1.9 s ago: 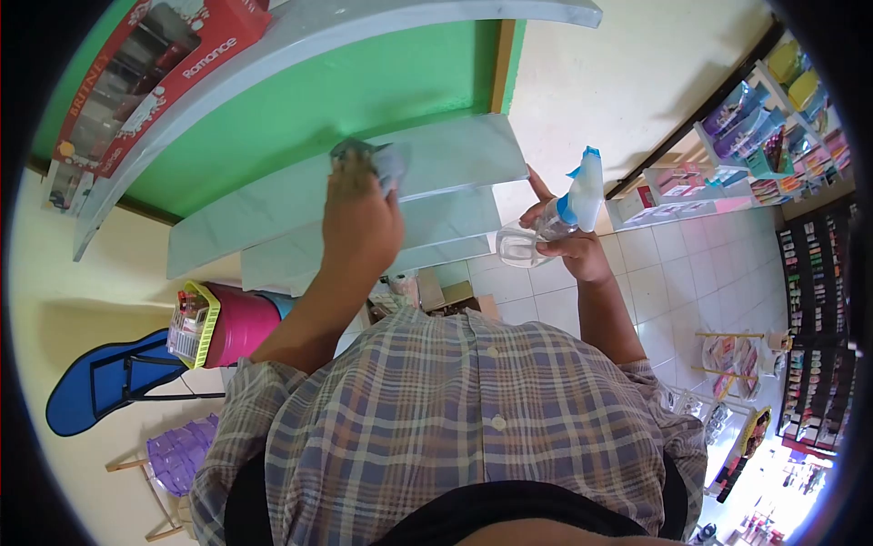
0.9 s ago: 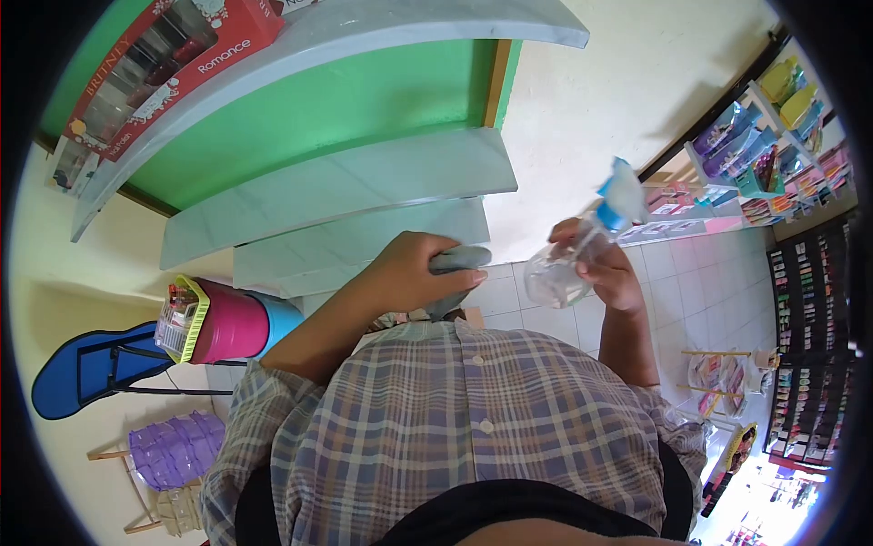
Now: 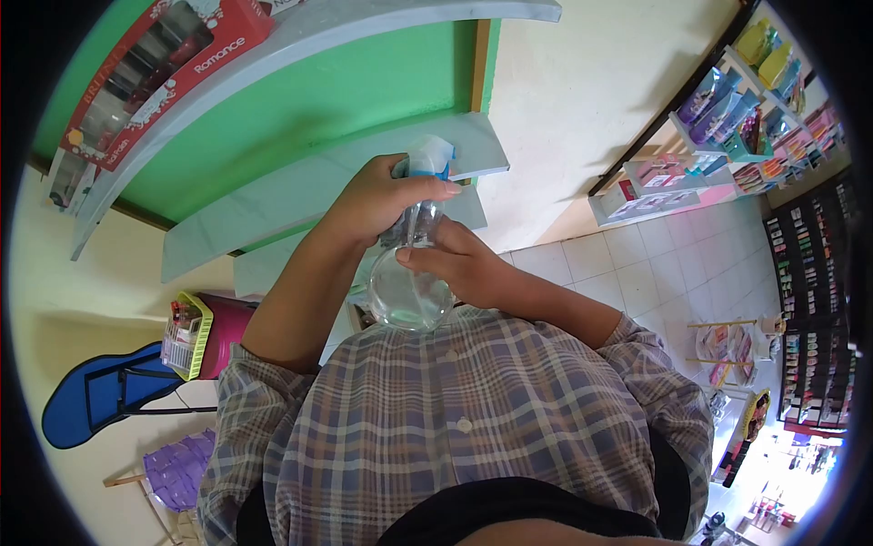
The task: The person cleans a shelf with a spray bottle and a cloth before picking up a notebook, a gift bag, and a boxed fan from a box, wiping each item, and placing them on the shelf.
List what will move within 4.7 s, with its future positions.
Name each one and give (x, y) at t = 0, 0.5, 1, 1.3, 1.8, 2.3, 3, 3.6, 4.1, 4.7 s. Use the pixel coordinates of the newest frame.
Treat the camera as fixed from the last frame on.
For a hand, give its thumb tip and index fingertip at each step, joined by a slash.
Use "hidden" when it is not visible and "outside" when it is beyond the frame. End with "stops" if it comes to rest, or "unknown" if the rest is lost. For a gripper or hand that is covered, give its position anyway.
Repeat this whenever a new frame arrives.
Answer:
gray cleaning cloth: (400, 171) (383, 167) (324, 237) (324, 232) (236, 257) (222, 279) (183, 297) (275, 232) (245, 250) (381, 270)
clear spray bottle with blue nozzle: (416, 246) (401, 243) (341, 254) (340, 252) (265, 272) (248, 292) (206, 316) (295, 251) (258, 273) (419, 277)
left hand: (448, 189)/(448, 177) (428, 181)/(427, 172) (352, 189)/(360, 186) (349, 184)/(357, 181) (239, 221)/(252, 209) (215, 248)/(227, 230) (185, 264)/(197, 254) (297, 190)/(302, 191) (259, 229)/(258, 217) (412, 301)/(392, 245)
right hand: (401, 253)/(395, 246) (387, 249)/(383, 239) (326, 265)/(320, 252) (328, 259)/(318, 240) (333, 279)/(325, 279) (430, 266)/(420, 282) (473, 275)/(466, 290) (468, 281)/(462, 299) (471, 285)/(461, 301) (406, 315)/(397, 282)

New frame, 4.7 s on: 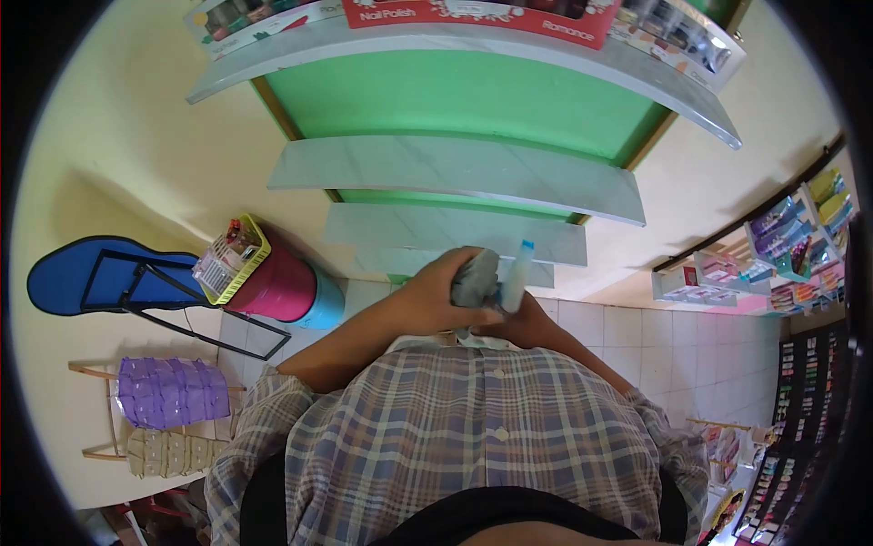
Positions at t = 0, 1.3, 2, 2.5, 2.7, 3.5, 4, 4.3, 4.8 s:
gray cleaning cloth: (475, 280) (424, 161) (316, 172) (260, 187) (261, 178) (296, 174) (219, 184) (335, 161) (387, 143)
clear spray bottle with blue nozzle: (502, 298) (541, 308) (533, 323) (547, 312) (573, 282) (611, 259) (613, 257) (615, 257) (595, 256)
left hand: (494, 318)/(491, 260) (415, 169)/(411, 149) (303, 182)/(307, 164) (250, 199)/(252, 181) (244, 196)/(244, 179) (291, 183)/(296, 170) (219, 194)/(214, 187) (321, 174)/(336, 156) (376, 149)/(378, 137)
right hand: (476, 327)/(475, 294) (521, 326)/(522, 300) (516, 345)/(517, 320) (529, 329)/(530, 299) (551, 295)/(559, 254) (601, 256)/(612, 222) (604, 253)/(616, 223) (604, 256)/(614, 225) (575, 269)/(582, 232)

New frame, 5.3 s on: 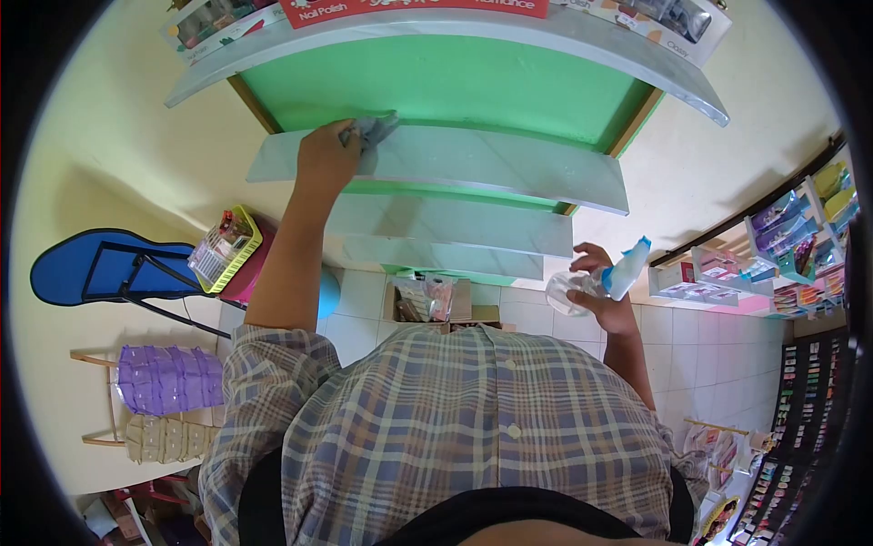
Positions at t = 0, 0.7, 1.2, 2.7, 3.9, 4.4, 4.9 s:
gray cleaning cloth: (370, 131) (333, 142) (378, 133) (419, 150) (458, 162) (601, 181) (577, 186)
clear spray bottle with blue nozzle: (589, 285) (577, 293) (588, 268) (587, 296) (568, 246) (581, 248) (572, 254)
left hand: (362, 132)/(359, 115) (325, 160)/(332, 143) (392, 148)/(369, 125) (399, 165)/(422, 146) (442, 172)/(456, 154) (581, 171)/(593, 168) (561, 195)/(581, 180)
right hand: (570, 299)/(578, 271) (558, 307)/(565, 280) (571, 277)/(591, 217) (569, 314)/(577, 257) (555, 241)/(568, 195) (569, 241)/(592, 196) (570, 245)/(582, 206)

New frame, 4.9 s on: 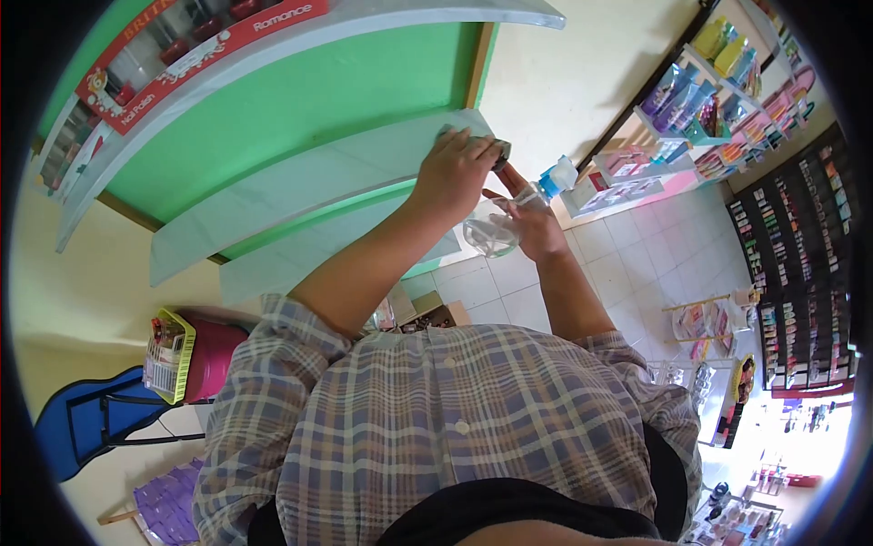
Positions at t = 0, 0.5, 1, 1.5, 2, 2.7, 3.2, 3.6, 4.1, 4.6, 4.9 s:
gray cleaning cloth: (494, 150) (486, 149) (409, 130) (228, 184) (249, 165) (411, 123) (481, 138) (250, 202) (212, 215) (144, 274) (138, 258)
clear spray bottle with blue nozzle: (510, 216) (544, 229) (497, 216) (527, 189) (521, 206) (524, 275) (507, 231) (485, 207) (462, 213) (426, 229) (425, 226)
left hand: (480, 164)/(496, 143) (477, 160)/(487, 142) (403, 139)/(401, 124) (223, 193)/(221, 180) (257, 181)/(241, 165) (422, 143)/(409, 115) (473, 154)/(476, 129) (255, 213)/(244, 204) (216, 222)/(211, 215) (140, 288)/(137, 282) (130, 268)/(124, 261)
right hand: (507, 208)/(502, 167) (536, 232)/(533, 183) (476, 232)/(482, 163) (506, 191)/(523, 141) (500, 211)/(536, 161) (500, 287)/(513, 247) (497, 231)/(509, 171) (457, 216)/(488, 159) (439, 213)/(482, 164) (394, 227)/(438, 173) (395, 224)/(431, 176)

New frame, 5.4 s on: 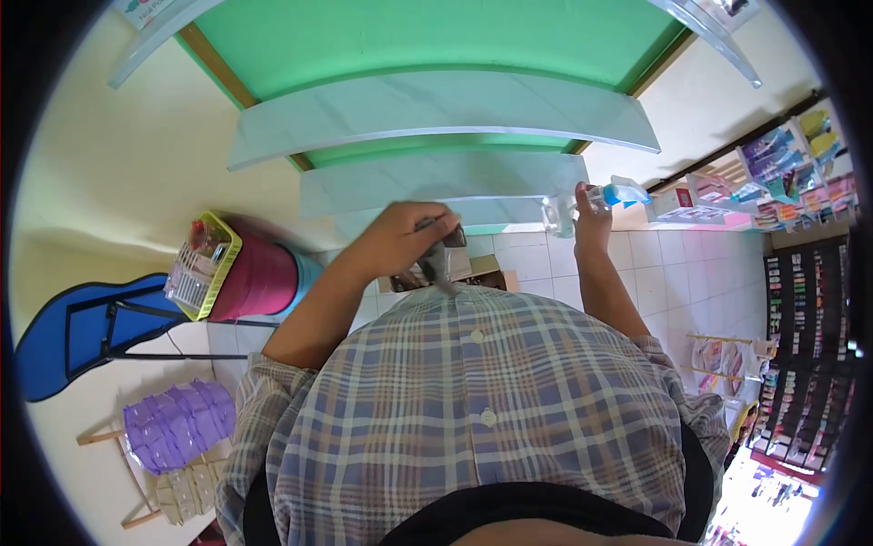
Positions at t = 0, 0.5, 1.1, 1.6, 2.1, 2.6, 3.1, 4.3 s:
gray cleaning cloth: (435, 251) (336, 195) (462, 178) (498, 282) (439, 280) (383, 278) (335, 276) (429, 147)
clear spray bottle with blue nozzle: (584, 205) (547, 237) (563, 298) (577, 294) (505, 174) (531, 158) (553, 161) (553, 161)
left hand: (454, 219)/(456, 226) (337, 212)/(322, 194) (462, 198)/(452, 169) (514, 241)/(518, 248) (378, 313)/(378, 306) (378, 331)/(379, 329) (342, 263)/(338, 263) (427, 167)/(420, 138)
right hand: (576, 186)/(581, 186) (537, 222)/(546, 215) (547, 290)/(556, 288) (565, 283)/(573, 283) (496, 191)/(511, 164) (520, 166)/(538, 149) (569, 191)/(585, 186) (550, 363)/(555, 370)

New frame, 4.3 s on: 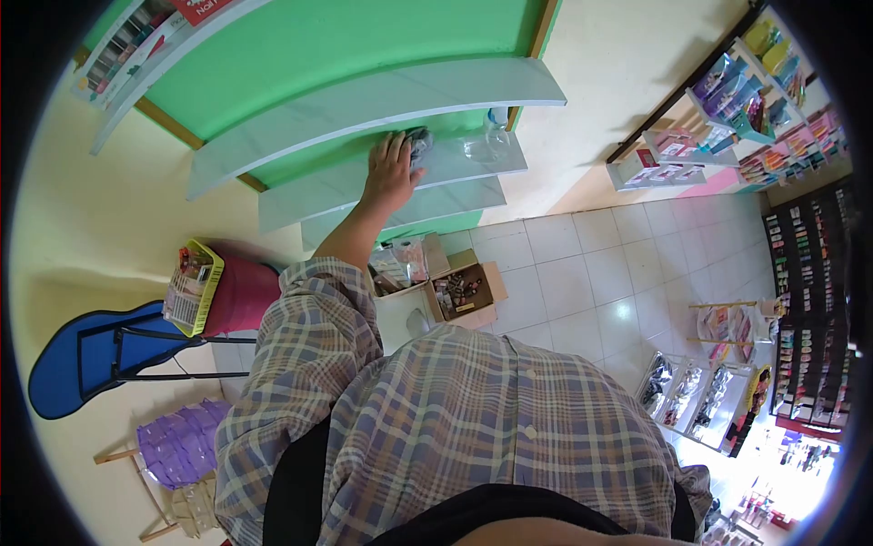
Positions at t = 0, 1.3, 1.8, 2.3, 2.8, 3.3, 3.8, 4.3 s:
striped gift bag in plastic wrap: hidden (395, 262) (395, 262) (395, 262) (388, 264) (395, 268) (396, 265) (417, 269)
left hand: (420, 168)/(410, 140) (377, 337)/(373, 337) (425, 330)/(420, 331) (396, 313)/(387, 307) (390, 284)/(382, 270) (391, 284)/(387, 275) (388, 275)/(382, 272) (385, 284)/(391, 281)
right hand: (559, 348)/(564, 354) (498, 360)/(507, 361) (432, 342)/(442, 340) (426, 313)/(433, 307) (402, 276)/(407, 265) (408, 272)/(409, 267) (403, 275)/(404, 273) (426, 274)/(424, 276)

